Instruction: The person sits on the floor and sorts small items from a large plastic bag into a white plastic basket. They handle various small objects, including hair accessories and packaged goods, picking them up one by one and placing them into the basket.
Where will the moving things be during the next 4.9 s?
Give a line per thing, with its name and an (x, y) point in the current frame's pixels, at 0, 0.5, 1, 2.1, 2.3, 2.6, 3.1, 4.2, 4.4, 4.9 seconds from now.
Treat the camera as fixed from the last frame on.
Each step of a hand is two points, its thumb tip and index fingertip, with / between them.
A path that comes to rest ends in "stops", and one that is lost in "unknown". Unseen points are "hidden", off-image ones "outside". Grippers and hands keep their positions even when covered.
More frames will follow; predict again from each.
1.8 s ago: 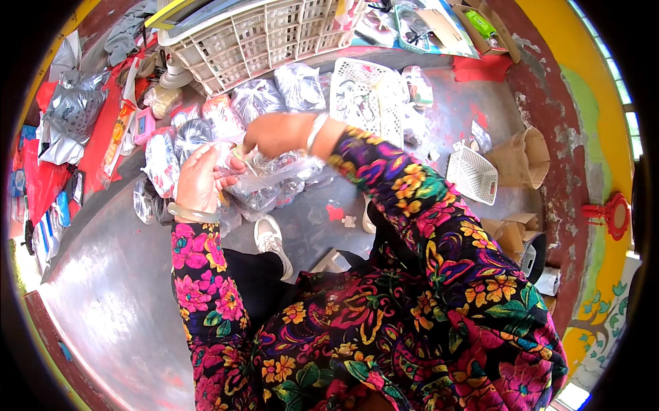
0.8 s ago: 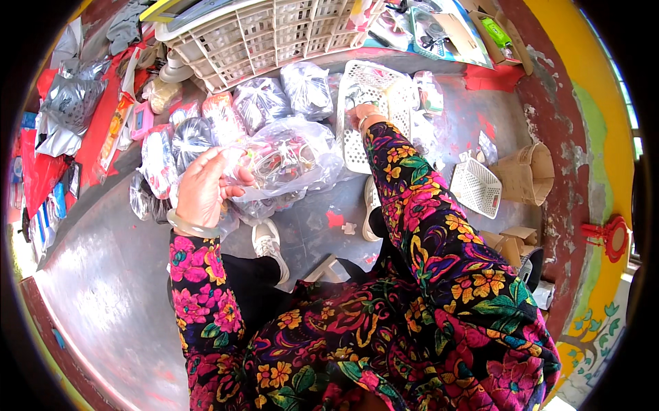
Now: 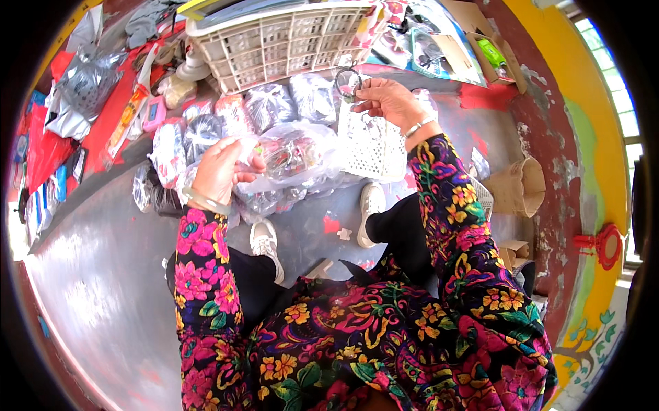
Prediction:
clear plastic bag: (288, 155) (280, 160) (293, 145) (301, 155) (302, 156) (289, 158) (279, 166) (297, 156) (297, 156) (300, 152)
thin black hair tie with charm: (348, 82) (286, 164) hidden hidden hidden hidden hidden hidden hidden hidden
small hair tie with pale ornament: hidden hidden hidden hidden (375, 129) (358, 86) (294, 162) hidden hidden hidden
right hand: (364, 94)/(363, 96) (297, 153)/(295, 153) (297, 175)/(281, 179) (367, 135)/(376, 133) (375, 126)/(384, 128) (365, 88)/(362, 89) (301, 152)/(290, 148) (367, 118)/(369, 118) (357, 127)/(366, 125) (363, 129)/(369, 130)

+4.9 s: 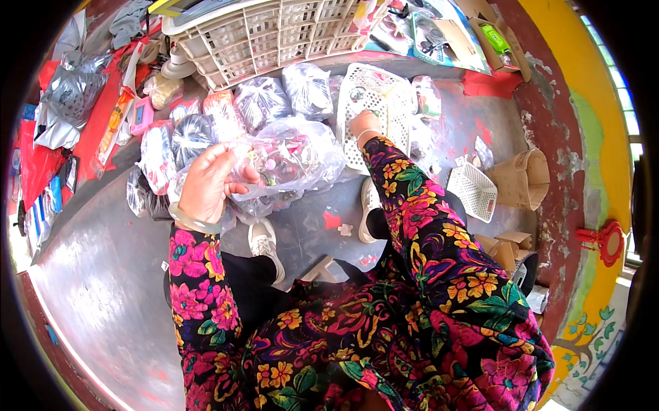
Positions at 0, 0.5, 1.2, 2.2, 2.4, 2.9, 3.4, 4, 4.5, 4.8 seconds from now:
clear plastic bag: (288, 156) (283, 160) (273, 156) (281, 155) (286, 153) (292, 147) (290, 151) (284, 154) stops
pink-purple hair clip: hidden (354, 89) hidden (278, 152) (280, 149) (290, 142) (289, 145) stops
right hand: (357, 118)/(364, 119) (363, 95)/(359, 96) (299, 132)/(290, 124) (340, 72)/(338, 75) (380, 94)/(382, 96) (362, 98)/(371, 96) (373, 119)/(373, 117) (379, 123)/(382, 121) (367, 122)/(372, 121) (373, 110)/(378, 107)

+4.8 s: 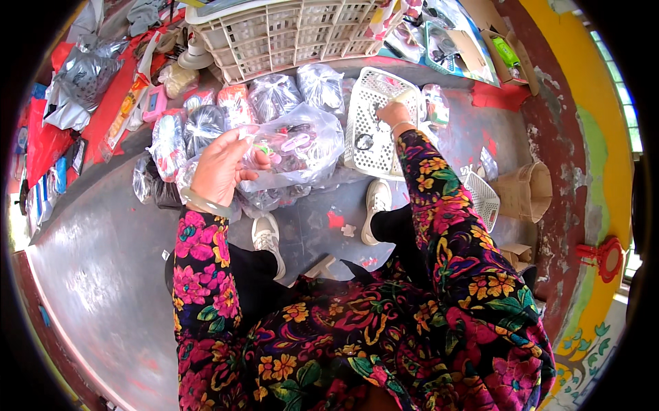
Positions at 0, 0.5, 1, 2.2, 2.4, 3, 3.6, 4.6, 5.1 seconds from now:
clear plastic bag: (293, 147) (279, 153) (281, 149) (302, 143) (302, 142) (291, 142) (285, 159) (304, 142) (300, 145)
dark hair tie with beads: (378, 111) (284, 140) hidden hidden hidden hidden hidden hidden hidden
thick black hair tie: (364, 142) hidden hidden (362, 141) (361, 140) (363, 85) (271, 171) (287, 159) (285, 160)
right hand: (380, 113)/(385, 111) (295, 147)/(297, 145) (327, 115)/(314, 104) (366, 139)/(366, 130) (364, 141)/(364, 134) (376, 86)/(373, 86) (286, 121)/(279, 118) (374, 126)/(386, 134) (381, 121)/(384, 126)

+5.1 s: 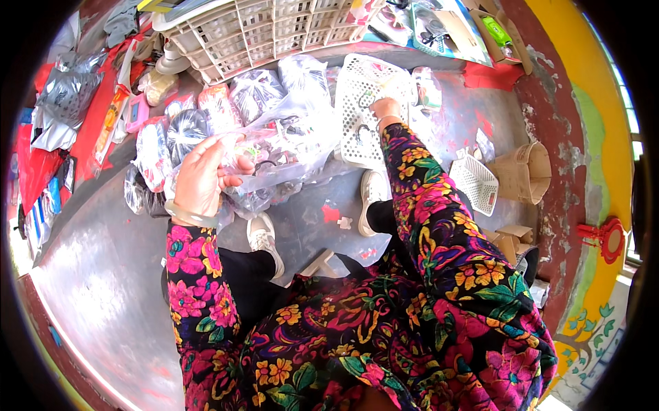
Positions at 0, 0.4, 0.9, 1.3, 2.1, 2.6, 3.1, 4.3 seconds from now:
clear plastic bag: (283, 145) (276, 146) (260, 170) (275, 147) (284, 145) (271, 150) stops
black hair tie with small ornament: (371, 109) (348, 58) (242, 142) (237, 145) (244, 145) hidden hidden hidden
black hair tie with white ornament: (364, 134) (364, 134) (364, 134) (364, 134) (319, 105) (291, 89) hidden hidden
right hand: (372, 108)/(375, 113) (358, 50)/(358, 47) (258, 150)/(256, 144) (352, 66)/(352, 68) (366, 127)/(372, 127) (298, 75)/(283, 69) (320, 108)/(336, 90) (303, 106)/(294, 101)

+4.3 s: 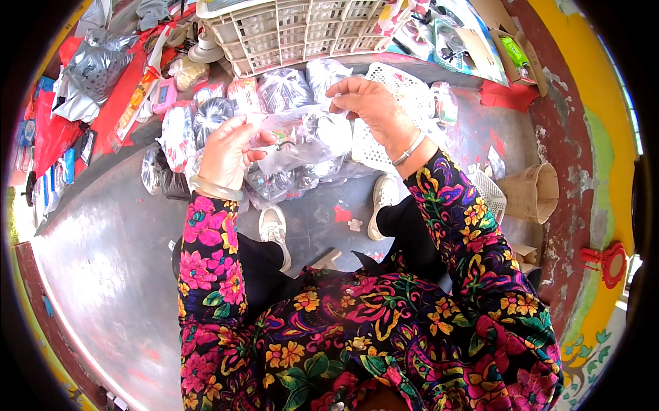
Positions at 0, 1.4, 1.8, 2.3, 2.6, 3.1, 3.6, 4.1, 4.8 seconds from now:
clear plastic bag: (302, 138) (398, 298) (411, 282) (392, 238) (394, 236) (435, 258) (429, 207) (391, 229) (376, 236)
left hand: (251, 121)/(263, 121) (379, 275)/(379, 268) (398, 243)/(396, 236) (365, 265)/(365, 257) (352, 301)/(359, 291) (386, 306)/(412, 288) (429, 254)/(456, 234) (387, 248)/(380, 207) (359, 219)/(365, 213)
right hand: (337, 101)/(329, 96) (395, 301)/(379, 266) (421, 252)/(403, 247) (421, 188)/(421, 174) (417, 184)/(418, 187) (461, 209)/(450, 213) (394, 242)/(389, 238) (390, 220)/(387, 216) (399, 224)/(397, 219)

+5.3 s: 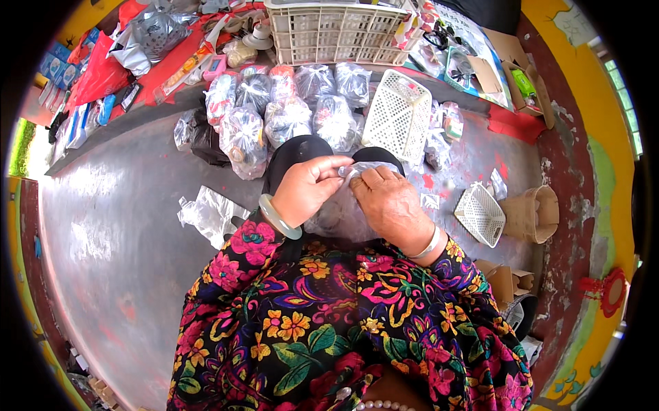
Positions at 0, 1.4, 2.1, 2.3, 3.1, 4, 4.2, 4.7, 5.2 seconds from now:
clear plastic bag: (341, 208) (354, 204) (344, 220) (349, 213) (345, 211) (340, 206) (340, 210) (349, 212) (347, 217)
left hand: (338, 180)/(350, 167) (311, 182)/(314, 182) (342, 205)/(338, 212) (336, 211)/(331, 210) (339, 195)/(333, 213) (305, 169)/(315, 193) (321, 191)/(324, 209) (334, 215)/(337, 203) (332, 209)/(336, 208)
right hand: (365, 195)/(361, 186) (394, 212)/(394, 206) (383, 193)/(381, 214) (390, 185)/(389, 205) (347, 214)/(345, 199) (348, 211)/(350, 202) (348, 206)/(343, 200) (351, 206)/(343, 207) (351, 215)/(347, 214)

